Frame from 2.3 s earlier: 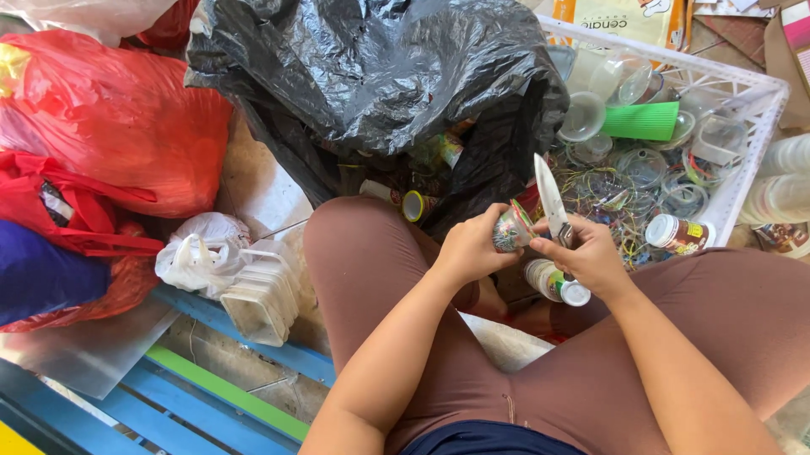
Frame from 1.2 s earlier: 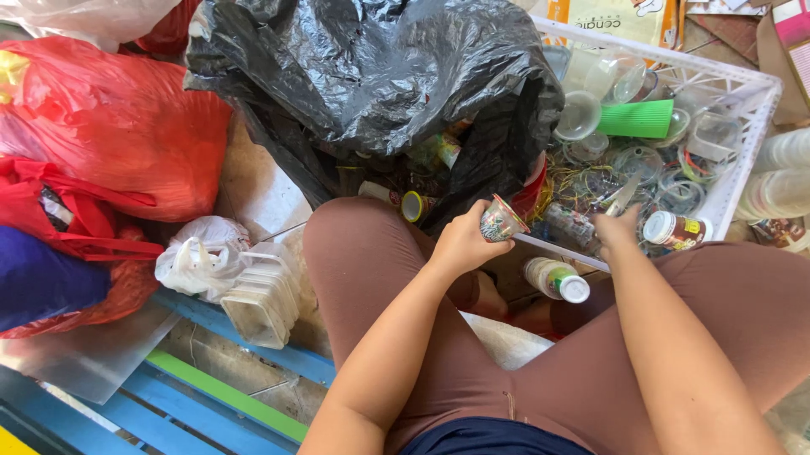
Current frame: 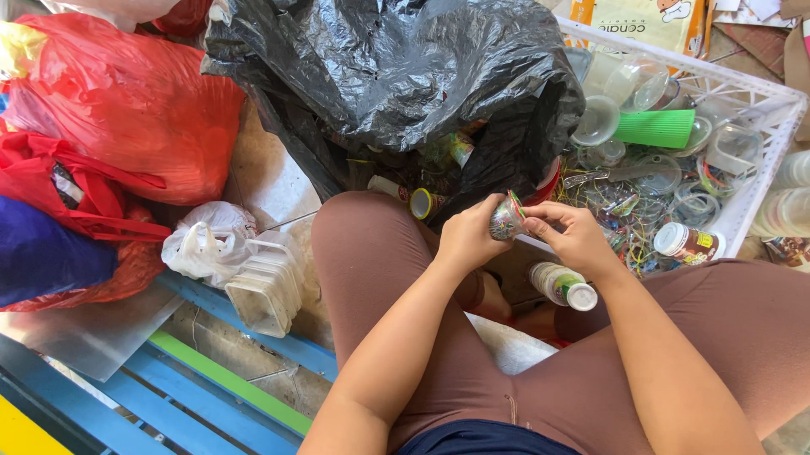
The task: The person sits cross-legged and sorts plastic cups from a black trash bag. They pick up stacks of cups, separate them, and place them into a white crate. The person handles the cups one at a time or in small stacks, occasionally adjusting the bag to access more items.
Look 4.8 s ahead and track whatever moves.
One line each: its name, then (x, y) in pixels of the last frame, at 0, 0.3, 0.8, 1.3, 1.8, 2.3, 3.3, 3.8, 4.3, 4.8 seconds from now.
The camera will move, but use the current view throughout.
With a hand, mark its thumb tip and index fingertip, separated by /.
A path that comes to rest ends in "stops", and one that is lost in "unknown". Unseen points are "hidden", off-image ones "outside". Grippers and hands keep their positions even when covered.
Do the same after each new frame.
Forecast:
red-rimmed printed cup: (506, 217) (506, 219) (506, 219) (509, 229) (505, 247) (451, 214) (406, 180) hidden hidden hidden
short stack of clear printed cups: (597, 235) (597, 235) (597, 235) (597, 235) (597, 235) (597, 235) (561, 224) (518, 192) (558, 218) (582, 218)
left hand: (511, 243)/(502, 200) (509, 245)/(501, 205) (505, 245)/(499, 205) (504, 248)/(507, 206) (497, 266)/(509, 224) (451, 243)/(438, 219) (419, 172)/(404, 169) (517, 231)/(516, 183) (551, 258)/(558, 200) (544, 265)/(553, 190)
right hand: (527, 220)/(517, 217) (526, 220)/(517, 222) (525, 217)/(520, 224) (529, 228)/(523, 229) (516, 254)/(517, 258) (625, 207)/(634, 213) (572, 260)/(597, 231) (584, 253)/(590, 195) (553, 259)/(564, 201) (559, 237)/(571, 201)

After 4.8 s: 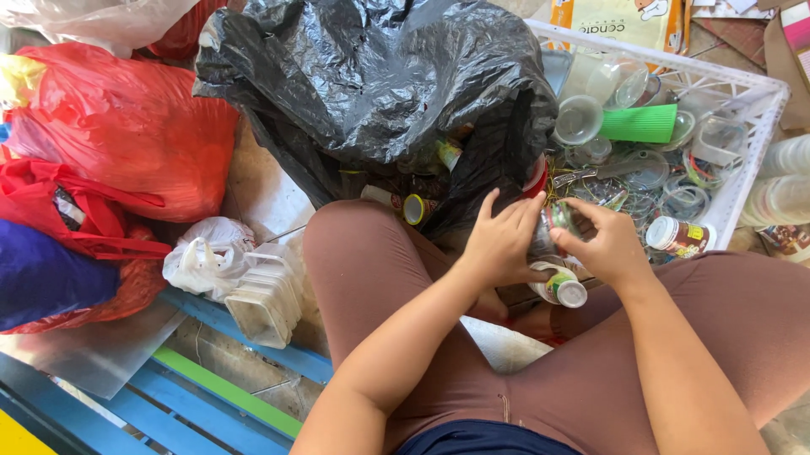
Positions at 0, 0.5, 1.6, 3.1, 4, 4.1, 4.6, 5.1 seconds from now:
short stack of clear printed cups: (553, 227) (556, 231) (566, 212) (558, 222) (548, 213) (550, 218) (551, 232) (547, 234)
left hand: (540, 267)/(544, 192) (558, 275)/(541, 235) (464, 189)/(428, 164) (557, 264)/(545, 210) (547, 256)/(535, 186) (561, 256)/(545, 197) (557, 272)/(550, 218) (548, 270)/(553, 226)
right hand: (553, 238)/(563, 202) (547, 239)/(560, 204) (603, 214)/(607, 179) (560, 227)/(567, 193) (552, 219)/(565, 188) (551, 220)/(561, 191) (559, 232)/(564, 204) (564, 236)/(567, 205)

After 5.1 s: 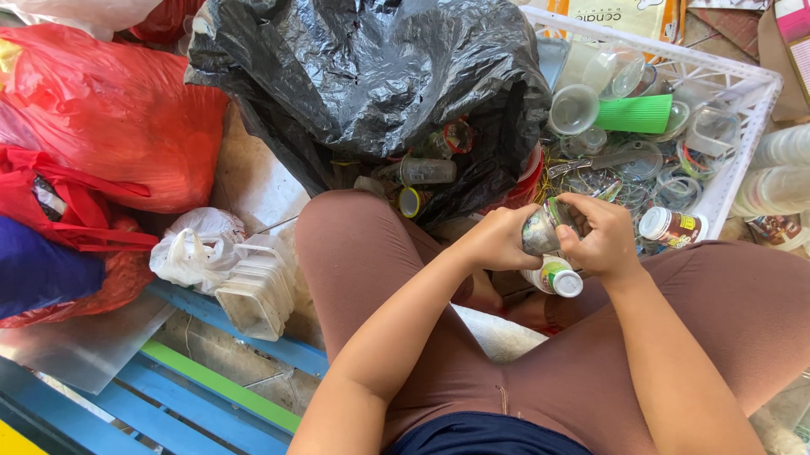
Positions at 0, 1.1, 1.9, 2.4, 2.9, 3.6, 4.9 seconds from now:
short stack of clear printed cups: (545, 229) (541, 230) (519, 218) (517, 228) (524, 248) (513, 262) (429, 172)
left hand: (540, 265)/(545, 221) (544, 265)/(540, 222) (528, 249)/(523, 217) (509, 255)/(514, 226) (522, 279)/(525, 244) (506, 294)/(519, 253) (525, 294)/(542, 224)
right hand: (556, 232)/(560, 201) (547, 234)/(553, 204) (532, 210)/(536, 217) (536, 230)/(539, 233) (542, 245)/(551, 253) (530, 285)/(522, 280) (582, 288)/(552, 264)

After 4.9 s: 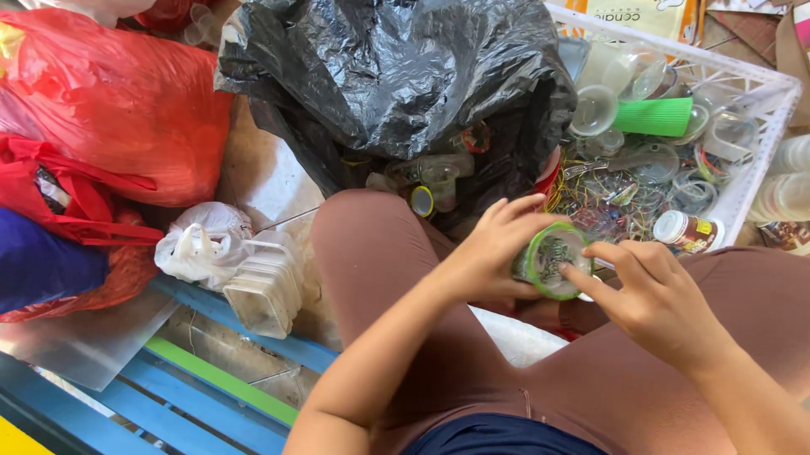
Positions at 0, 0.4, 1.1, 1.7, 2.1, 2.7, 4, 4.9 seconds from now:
black trash bag: (399, 101) (399, 101) (399, 101) (400, 94) (412, 93) (437, 90) (411, 49) (407, 91)
green-rimmed clear cup: (554, 260) (550, 263) (551, 256) (521, 222) (453, 118) (453, 118) hidden hidden
left hand: (539, 293)/(558, 222) (542, 268)/(562, 234) (539, 286)/(544, 200) (366, 14)/(388, 13) unknown
right hand: (597, 287)/(568, 262) (609, 271)/(598, 248) (589, 239)/(586, 223) (544, 220)/(546, 211) (502, 113)/(519, 75) (508, 85)/(505, 43) (414, 196)/(408, 188) (477, 159)/(475, 156)

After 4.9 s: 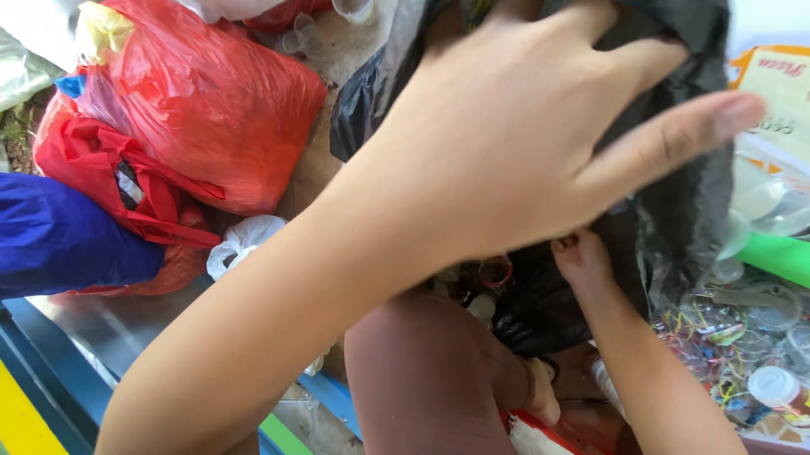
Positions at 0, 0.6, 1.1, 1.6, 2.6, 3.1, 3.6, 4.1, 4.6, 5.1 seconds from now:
black trash bag: (570, 190) (562, 183) (556, 185) (525, 158) (525, 158) (525, 158) (518, 176) (536, 283) stops
long cup stack with yellow rims: hidden (584, 292) (598, 333) (588, 326) (661, 301) (665, 294) (659, 287) (624, 309) (600, 343) (587, 358)
clear plastic cup: hidden (518, 403) (518, 403) (518, 403) (518, 403) (488, 348) hidden hidden hidden hidden
left hand: (730, 136)/(662, 72) (729, 162)/(790, 0) (722, 216)/outside (516, 315)/(506, 295) (492, 203)/(488, 197) (477, 281)/(476, 263) (459, 201)/(453, 202) (515, 342)/(509, 286) (603, 377)/(587, 306) (609, 446)/(600, 335)
right hand: (577, 221)/(575, 217) (689, 351)/(671, 330) (635, 368)/(650, 360) (608, 354)/(641, 335) (759, 379)/(763, 369) (764, 376)/(764, 363) (762, 370)/(764, 359) (714, 363)/(725, 350) (581, 391)/(640, 347) (556, 373)/(596, 317)

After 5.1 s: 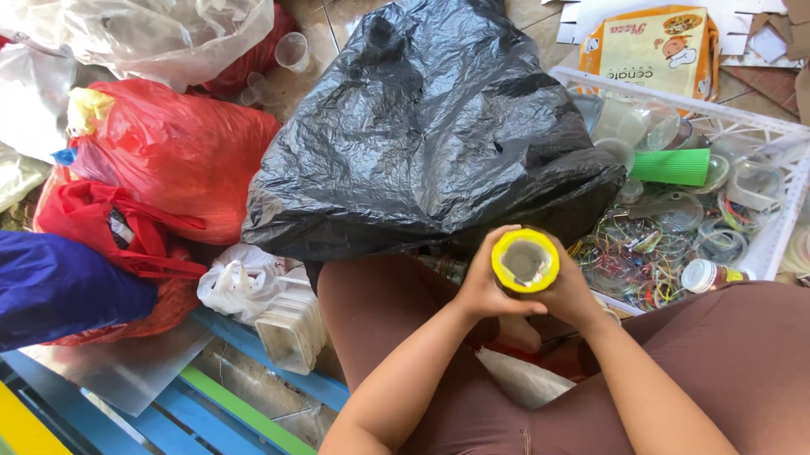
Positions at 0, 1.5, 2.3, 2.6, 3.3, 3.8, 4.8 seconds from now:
black trash bag: (428, 145) (418, 148) (485, 120) (490, 117) (489, 109) (482, 105) (482, 105)
long cup stack with yellow rims: (524, 262) (532, 262) (631, 99) (632, 89) (601, 133) (572, 203) (587, 197)
dark cup stack with white rims: hidden hidden (471, 263) (471, 263) (460, 254) (446, 256) (471, 192)
left hand: (546, 313)/(520, 229) (504, 263)/(500, 214) unknown
right hand: (512, 292)/(530, 236) (538, 297)/(544, 243) (617, 144)/(687, 59) (621, 126)/(700, 44) (598, 172)/(660, 88) (571, 242)/(604, 150) (580, 240)/(630, 150)

